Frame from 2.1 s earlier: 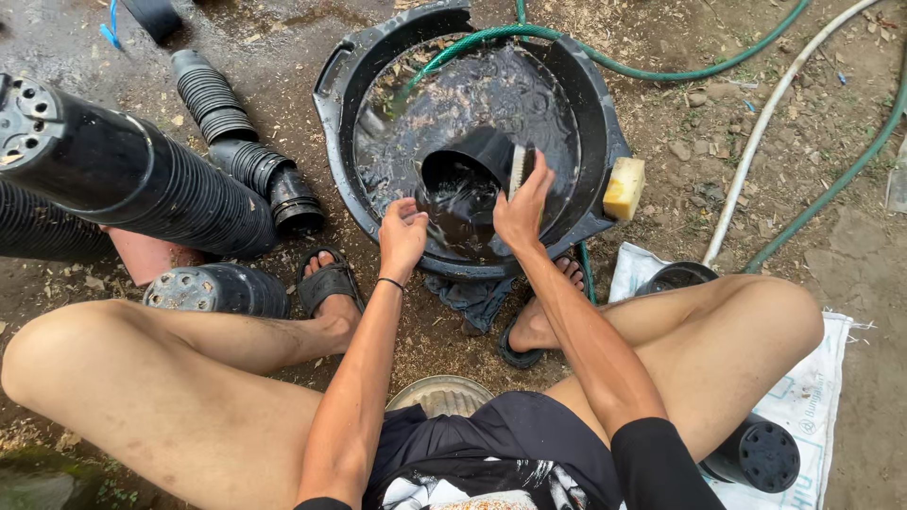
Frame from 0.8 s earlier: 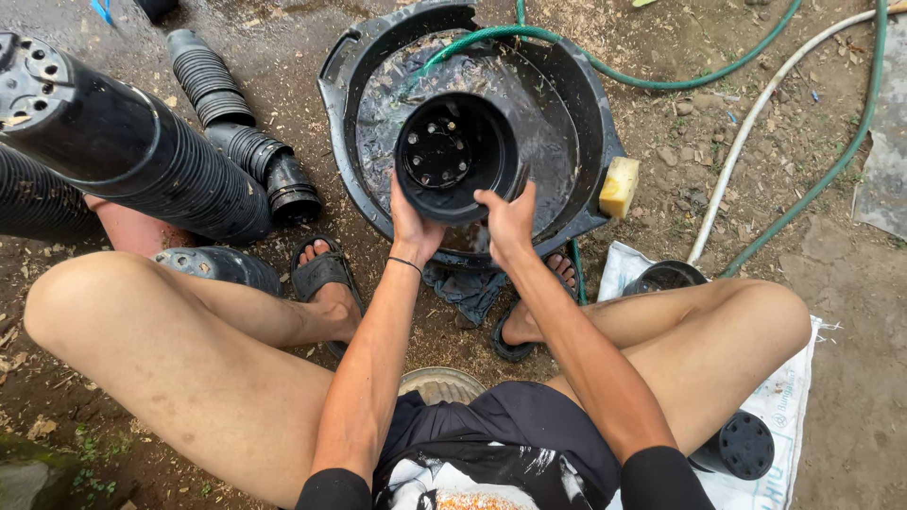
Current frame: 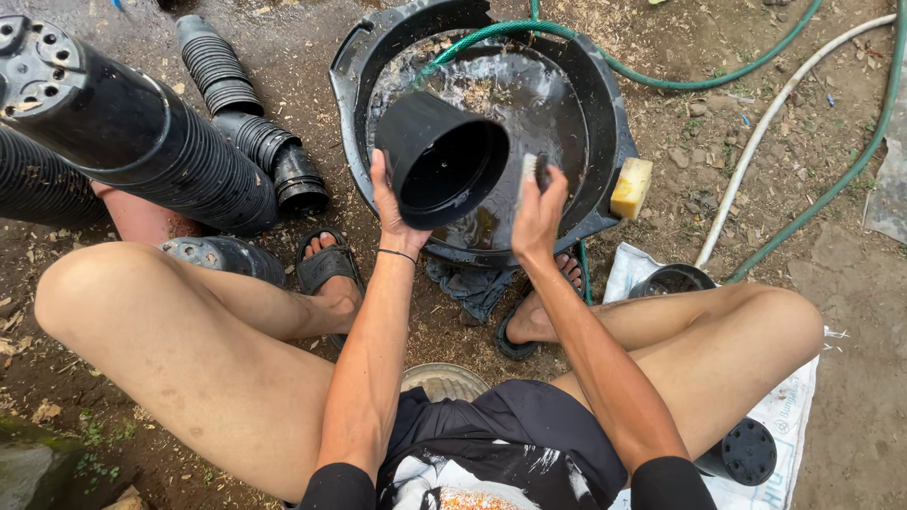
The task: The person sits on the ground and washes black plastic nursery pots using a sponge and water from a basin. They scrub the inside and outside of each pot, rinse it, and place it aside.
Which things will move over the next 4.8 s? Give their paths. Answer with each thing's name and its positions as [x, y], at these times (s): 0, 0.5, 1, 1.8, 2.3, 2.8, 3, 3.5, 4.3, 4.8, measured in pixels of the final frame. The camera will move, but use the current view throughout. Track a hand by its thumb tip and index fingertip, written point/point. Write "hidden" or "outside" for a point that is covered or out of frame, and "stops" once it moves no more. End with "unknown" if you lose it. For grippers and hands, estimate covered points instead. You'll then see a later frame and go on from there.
black plastic nursery pot: [439, 159] [436, 164] [432, 175] [442, 171] [443, 175] [460, 168] [442, 162] [482, 175] [447, 165] [491, 190]
scrub brush with white bristles: [534, 173] [459, 213] [456, 228] [461, 216] [508, 170] [530, 178] [551, 190] [552, 174] [531, 158] hidden
left hand: [375, 153]/[414, 135] [383, 175]/[407, 154] [376, 181]/[402, 161] [380, 175]/[405, 157] [387, 167]/[420, 150] [431, 154]/[399, 148] [474, 184]/[393, 126] [455, 182]/[426, 149] [381, 156]/[428, 137] [441, 167]/[480, 160]
right hand: [521, 177]/[545, 162] [440, 243]/[446, 214] [442, 249]/[446, 218] [442, 246]/[444, 225] [505, 197]/[507, 156] [514, 180]/[548, 180] [558, 180]/[555, 188] [534, 170]/[524, 165] [524, 164]/[540, 146] [470, 187]/[488, 169]

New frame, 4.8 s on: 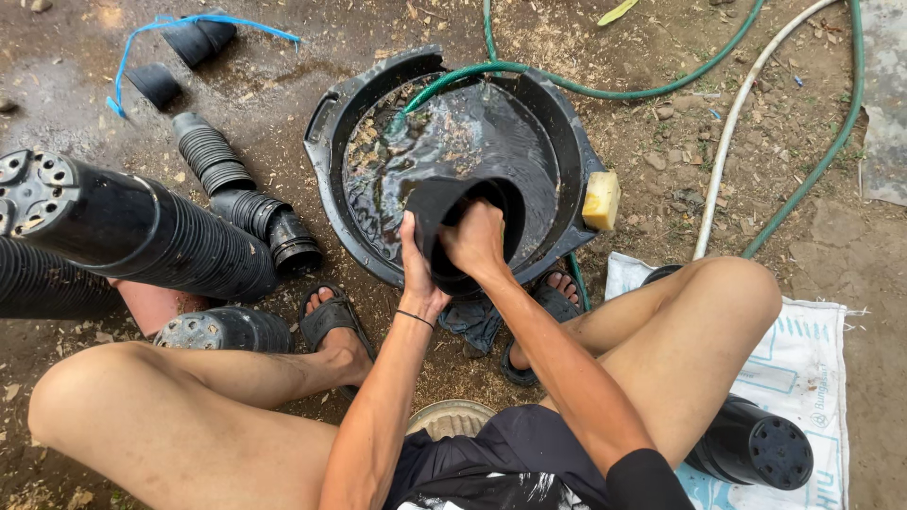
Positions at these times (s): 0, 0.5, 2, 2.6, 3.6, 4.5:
black plastic nursery pot: [456, 227] [474, 234] [453, 222] [445, 224] [452, 230] [430, 215]
left hand: [404, 214]/[443, 200] [413, 214]/[463, 203] [398, 217]/[445, 206] [386, 220]/[432, 201] [392, 220]/[436, 204] [384, 218]/[419, 196]
right hand: [437, 227]/[452, 208] [447, 236]/[458, 209] [427, 216]/[445, 208] [419, 228]/[428, 196] [439, 239]/[429, 215] [508, 208]/[520, 164]

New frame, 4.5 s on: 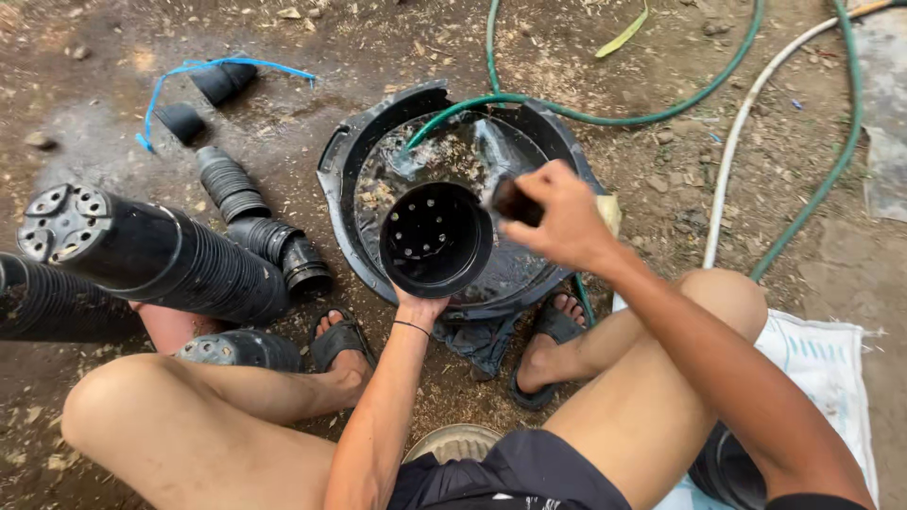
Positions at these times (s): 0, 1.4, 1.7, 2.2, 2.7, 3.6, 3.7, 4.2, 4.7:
black plastic nursery pot: [435, 238] [454, 246] [454, 234] [455, 226] [442, 242] [445, 200] [439, 177] [412, 90] [430, 84]
scrub brush with white bristles: [517, 203] [552, 143] [555, 142] [541, 162] [519, 168] [509, 179] [511, 177] [529, 122] [471, 91]
left hand: [392, 242]/[425, 220] [477, 258]/[443, 222] [473, 253]/[443, 200] [475, 254]/[433, 194] [457, 270]/[419, 215] [467, 220]/[430, 155] [459, 201]/[423, 125] [434, 128]/[368, 16] [453, 136]/[419, 26]
right hand: [508, 230]/[519, 189] [539, 168]/[563, 116] [541, 173]/[567, 119] [532, 189]/[553, 139] [512, 191]/[525, 146] [509, 206]/[509, 160] [512, 203]/[514, 154] [517, 136]/[537, 109] [466, 121]/[484, 60]

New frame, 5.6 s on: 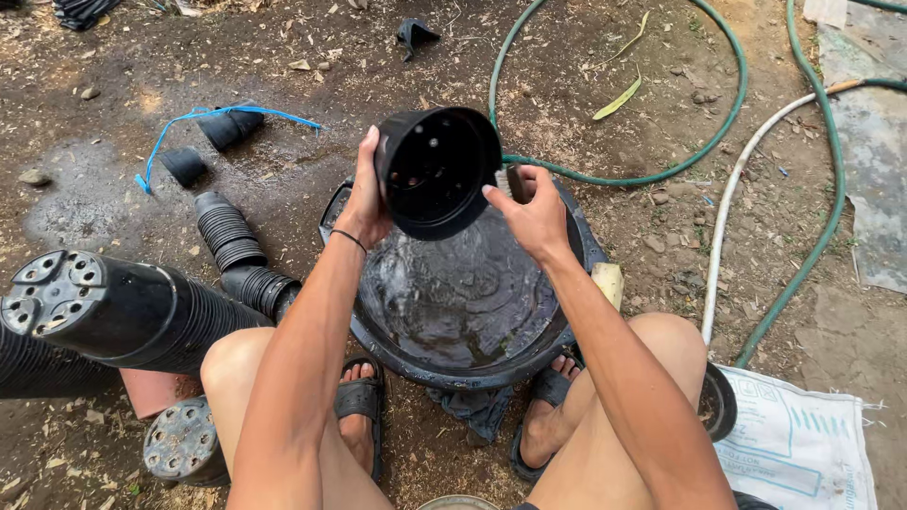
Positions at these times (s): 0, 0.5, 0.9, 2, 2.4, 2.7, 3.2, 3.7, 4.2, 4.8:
black plastic nursery pot: [437, 170] [454, 166] [457, 195] [461, 196] [418, 180] [410, 177] [414, 180] [421, 258] [417, 269] [422, 276]
scrub brush with white bristles: [516, 186] [524, 187] [535, 188] [487, 234] [471, 250] [490, 230] [477, 247] [500, 309] [494, 312] [498, 207]
left hand: [368, 133]/[420, 143] [385, 136]/[428, 155] [387, 153]/[422, 175] [415, 176]/[445, 175] [363, 161]/[399, 150] [347, 161]/[390, 153] [345, 169]/[391, 156] [399, 235]/[395, 235] [392, 244]/[375, 283] [451, 270]/[390, 254]
right hand: [490, 194]/[515, 181] [504, 195]/[519, 185] [517, 190]/[543, 180] [461, 235]/[473, 197] [467, 277]/[466, 244] [487, 254]/[493, 223] [482, 270]/[485, 234] [501, 284]/[496, 286] [497, 281]/[491, 284] [493, 225]/[503, 193]

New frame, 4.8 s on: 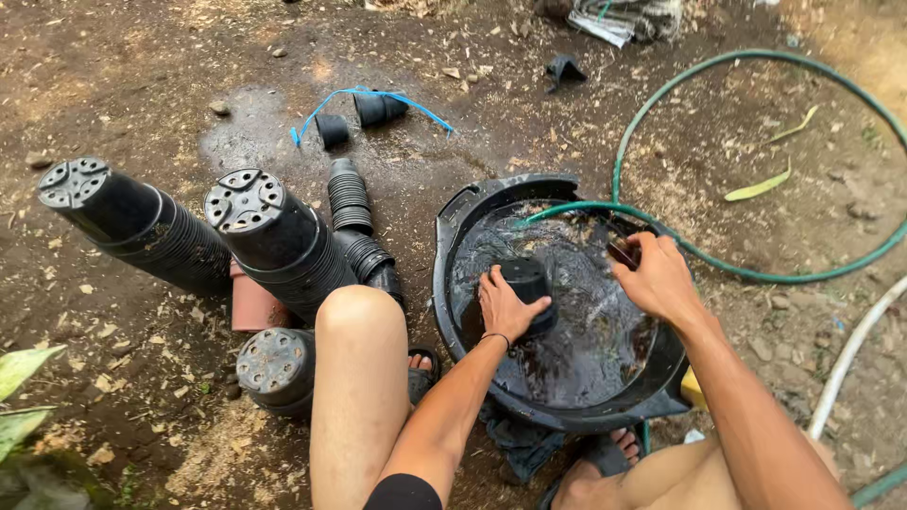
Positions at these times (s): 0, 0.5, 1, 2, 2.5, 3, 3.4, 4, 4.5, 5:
black plastic nursery pot: [520, 295] [554, 262] [592, 206] [569, 229] [562, 237] [508, 318] [518, 312] [583, 229] [548, 225] [552, 212]
scrub brush with white bristles: [625, 254] [633, 250] [687, 231] [621, 212] [593, 230] [601, 253] [595, 253] [634, 222] [610, 231] [597, 242]
left hand: [551, 298]/[496, 263] [569, 302]/[562, 234] [593, 252]/[604, 145] [576, 271]/[586, 184] [568, 273]/[576, 198] [530, 353]/[537, 287] [533, 353]/[547, 276] [580, 275]/[598, 180] [546, 268]/[561, 183] [554, 258]/[556, 174]
right hand: [615, 269]/[635, 242] [625, 273]/[646, 234] [663, 239]/[704, 208] [610, 218]/[638, 190] [586, 241]/[602, 208] [594, 270]/[608, 225] [588, 277]/[596, 230] [621, 216]/[637, 198] [600, 238]/[628, 212] [596, 254]/[620, 222]

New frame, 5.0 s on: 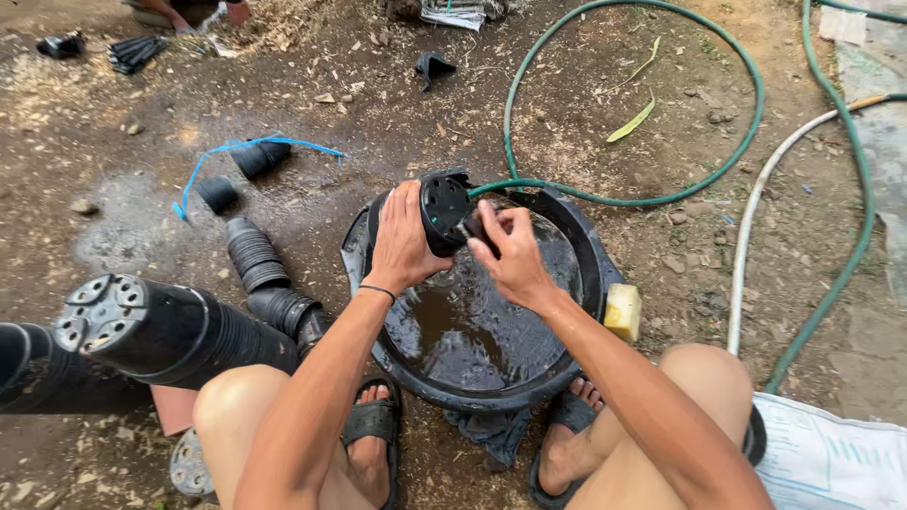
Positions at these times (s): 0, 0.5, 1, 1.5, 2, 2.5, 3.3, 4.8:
black plastic nursery pot: [428, 217] [451, 230] [446, 244] [446, 250] [436, 248] [454, 257] [450, 261] [430, 224]
scrub brush with white bristles: [480, 229] [504, 221] [527, 230] [527, 318] [473, 245] [516, 277] [489, 257] [508, 222]
left hand: [448, 257]/[417, 181] [467, 275]/[443, 191] [462, 288]/[442, 204] [459, 292]/[445, 213] [459, 284]/[425, 213] [464, 298]/[444, 220] [457, 305]/[447, 227] [373, 212]/[427, 209]
right hand: [484, 240]/[494, 204] [493, 231]/[512, 197] [512, 232]/[530, 213] [503, 312]/[519, 314] [479, 245]/[488, 226] [502, 277]/[513, 269] [490, 267]/[500, 241] [497, 237]/[518, 201]

